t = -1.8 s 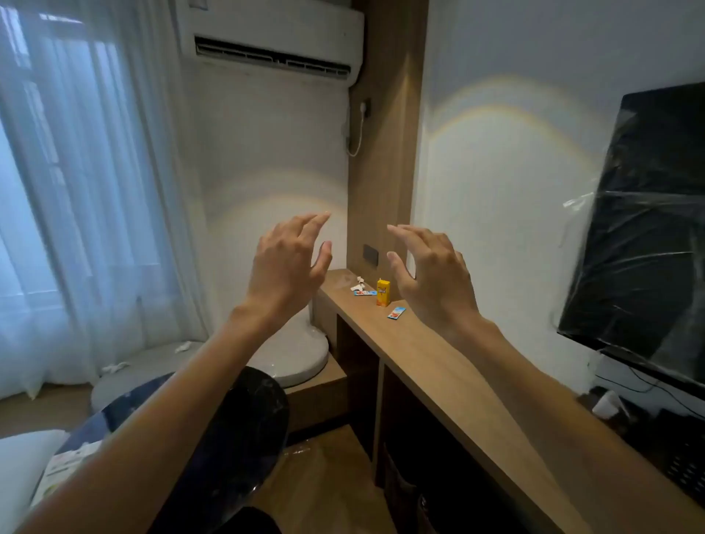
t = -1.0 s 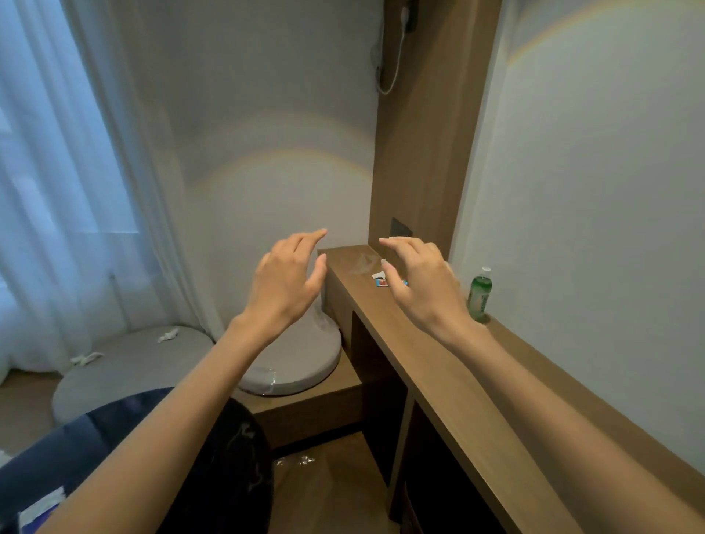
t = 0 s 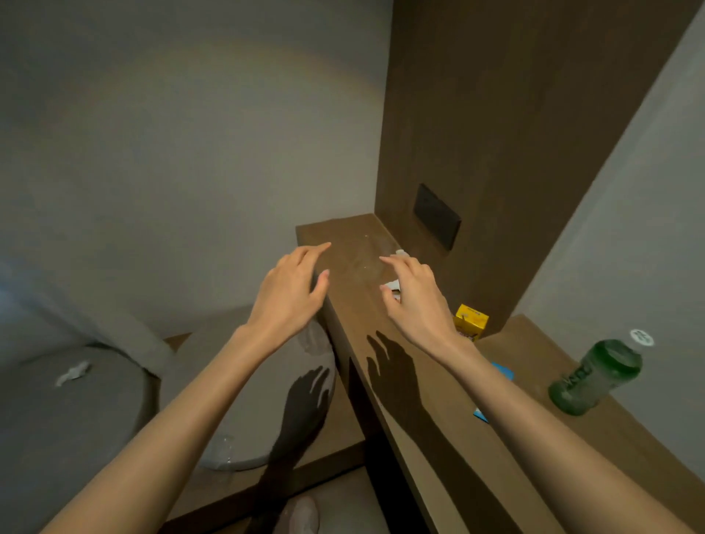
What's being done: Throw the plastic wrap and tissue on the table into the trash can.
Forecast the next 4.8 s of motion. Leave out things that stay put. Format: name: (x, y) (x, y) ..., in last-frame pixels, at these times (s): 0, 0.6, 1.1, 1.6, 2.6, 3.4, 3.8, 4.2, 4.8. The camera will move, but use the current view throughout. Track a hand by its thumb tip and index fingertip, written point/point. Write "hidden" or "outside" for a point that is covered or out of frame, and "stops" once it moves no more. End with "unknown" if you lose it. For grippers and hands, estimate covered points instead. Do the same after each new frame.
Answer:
clear plastic wrap: (369, 251) (369, 251) (369, 251) (365, 244) (302, 369) outside outside outside outside
crumpled white tissue: (392, 286) (392, 286) (390, 278) (389, 261) (367, 391) outside outside outside outside
left hand: (328, 266)/(327, 237) (357, 256)/(356, 239) (376, 279)/(371, 251) (355, 252)/(365, 248) (292, 408)/(306, 401) outside outside outside outside
right hand: (382, 283)/(381, 253) (384, 262)/(388, 247) (391, 277)/(394, 274) (387, 260)/(390, 256) (363, 394)/(356, 381) outside outside outside outside

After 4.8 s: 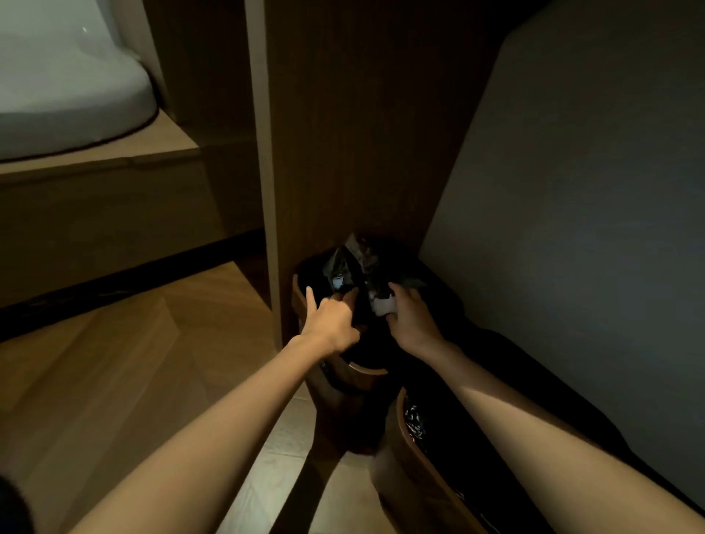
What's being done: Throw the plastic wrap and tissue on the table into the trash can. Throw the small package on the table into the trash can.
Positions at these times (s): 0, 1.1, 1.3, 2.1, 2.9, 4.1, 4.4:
clear plastic wrap: (349, 268) (378, 288) (378, 288) hidden hidden hidden hidden
left hand: (360, 326)/(356, 284) (360, 306)/(370, 286) (353, 290)/(361, 260) outside unknown
right hand: (388, 313)/(389, 281) (401, 319)/(399, 303) (395, 307)/(391, 287) outside unknown

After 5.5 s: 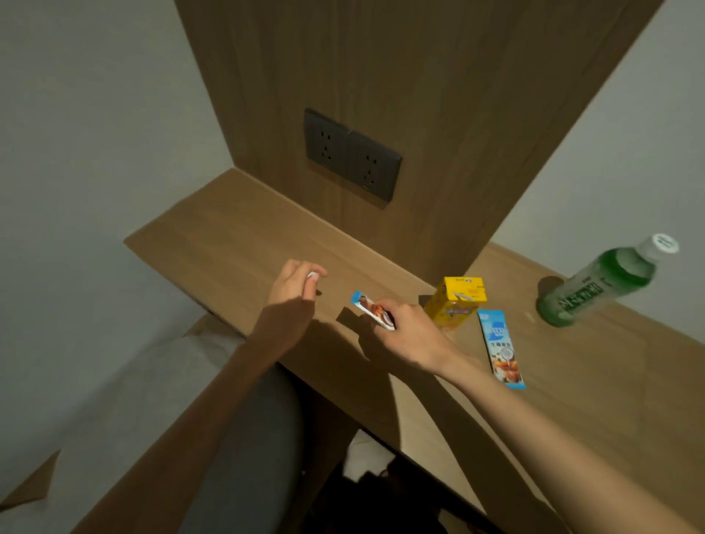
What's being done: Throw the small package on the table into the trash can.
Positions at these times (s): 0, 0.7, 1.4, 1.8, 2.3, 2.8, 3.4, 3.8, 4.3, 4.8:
blue coffee sachet: (376, 312) (571, 358) (604, 376) (641, 445) outside outside outside (545, 491) hidden hidden
blue coffee sachet: (501, 348) (501, 348) (512, 356) (576, 446) outside outside outside hidden hidden hidden
left hand: (311, 271)/(323, 272) (513, 363)/(489, 356) (521, 367)/(504, 364) (602, 466)/(581, 458) outside outside outside (531, 528)/(519, 504) outside/(513, 533) outside
right hand: (374, 326)/(367, 313) (581, 386)/(574, 368) (611, 404)/(603, 385) (654, 485)/(647, 440) outside outside outside (545, 508)/(547, 487) (538, 533)/(529, 514) outside

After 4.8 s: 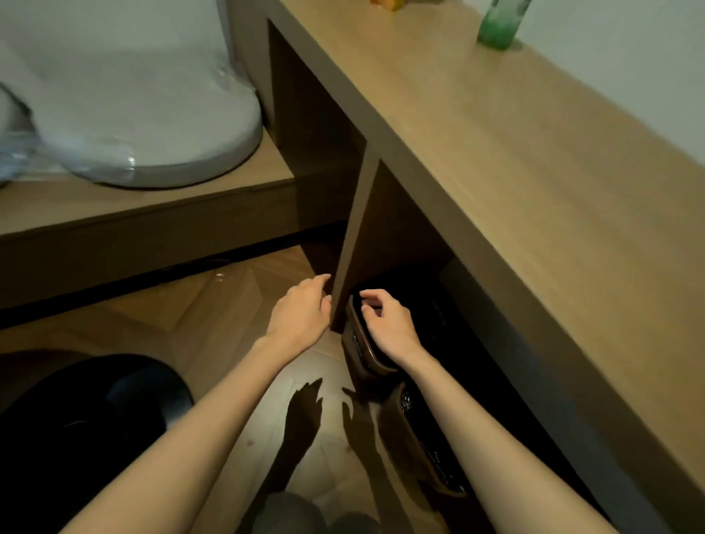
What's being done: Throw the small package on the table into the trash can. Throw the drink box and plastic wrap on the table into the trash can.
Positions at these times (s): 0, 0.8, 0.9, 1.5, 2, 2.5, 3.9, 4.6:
yellow drink box: (388, 3) (388, 3) (388, 3) (388, 3) (388, 3) outside outside outside
long clear plastic wrapper: (228, 75) (228, 75) (228, 75) (228, 75) (228, 75) (228, 75) (218, 64) outside
right hand: (365, 303)/(361, 288) outside outside outside outside outside outside outside

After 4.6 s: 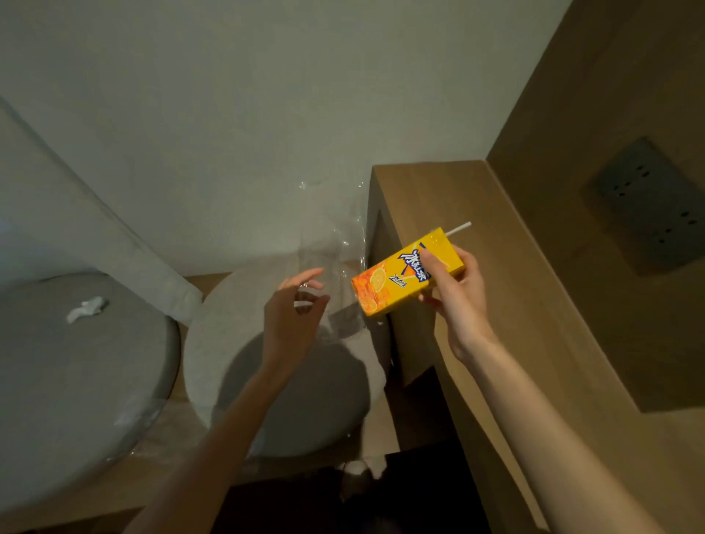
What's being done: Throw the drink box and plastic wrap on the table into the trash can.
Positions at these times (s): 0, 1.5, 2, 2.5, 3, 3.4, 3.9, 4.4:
yellow drink box: (408, 272) hidden hidden outside outside outside hidden hidden
long clear plastic wrapper: (333, 253) hidden hidden outside outside outside outside outside

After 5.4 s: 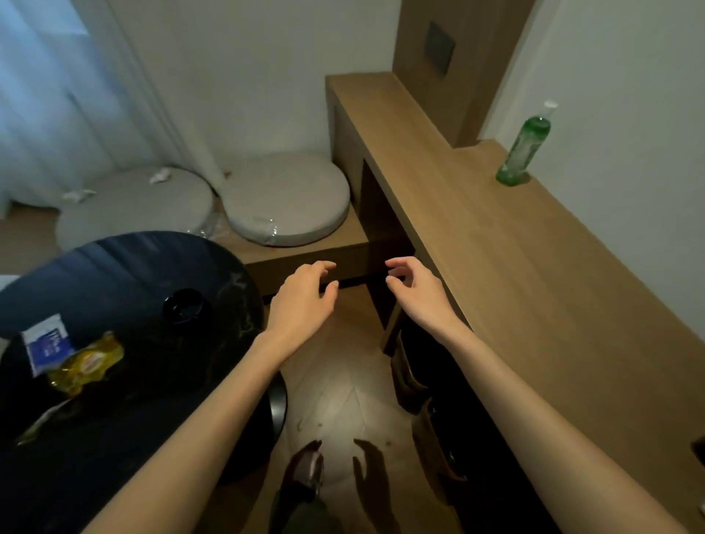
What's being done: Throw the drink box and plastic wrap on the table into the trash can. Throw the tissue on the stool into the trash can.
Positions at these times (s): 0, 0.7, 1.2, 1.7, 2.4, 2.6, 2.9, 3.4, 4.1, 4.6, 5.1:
twisted white tissue: (77, 196) (77, 196) (77, 196) (77, 196) (77, 196) (77, 196) (77, 196) (78, 195) (110, 167) (133, 127) (184, 123)
small crumpled white tissue: (160, 175) (160, 175) (160, 175) (160, 175) (160, 175) (160, 175) (160, 175) (150, 180) (129, 149) (156, 115) (210, 117)
left hand: (337, 277)/(334, 255) (236, 165)/(228, 151) (211, 132)/(199, 126) (153, 122)/(140, 120) (99, 125)/(78, 121) (86, 139)/(62, 134) (85, 164)/(64, 160) (99, 189)/(83, 190) (108, 164)/(100, 163) (133, 124)/(121, 119) (183, 123)/(174, 118)
right hand: (388, 273)/(387, 258) (282, 160)/(279, 149) (243, 118)/(236, 114) (192, 113)/(182, 110) (144, 122)/(138, 118) (139, 131)/(133, 128) (140, 161)/(133, 157) (150, 181)/(148, 177) (130, 154)/(128, 153) (159, 120)/(154, 119) (211, 120)/(204, 118)

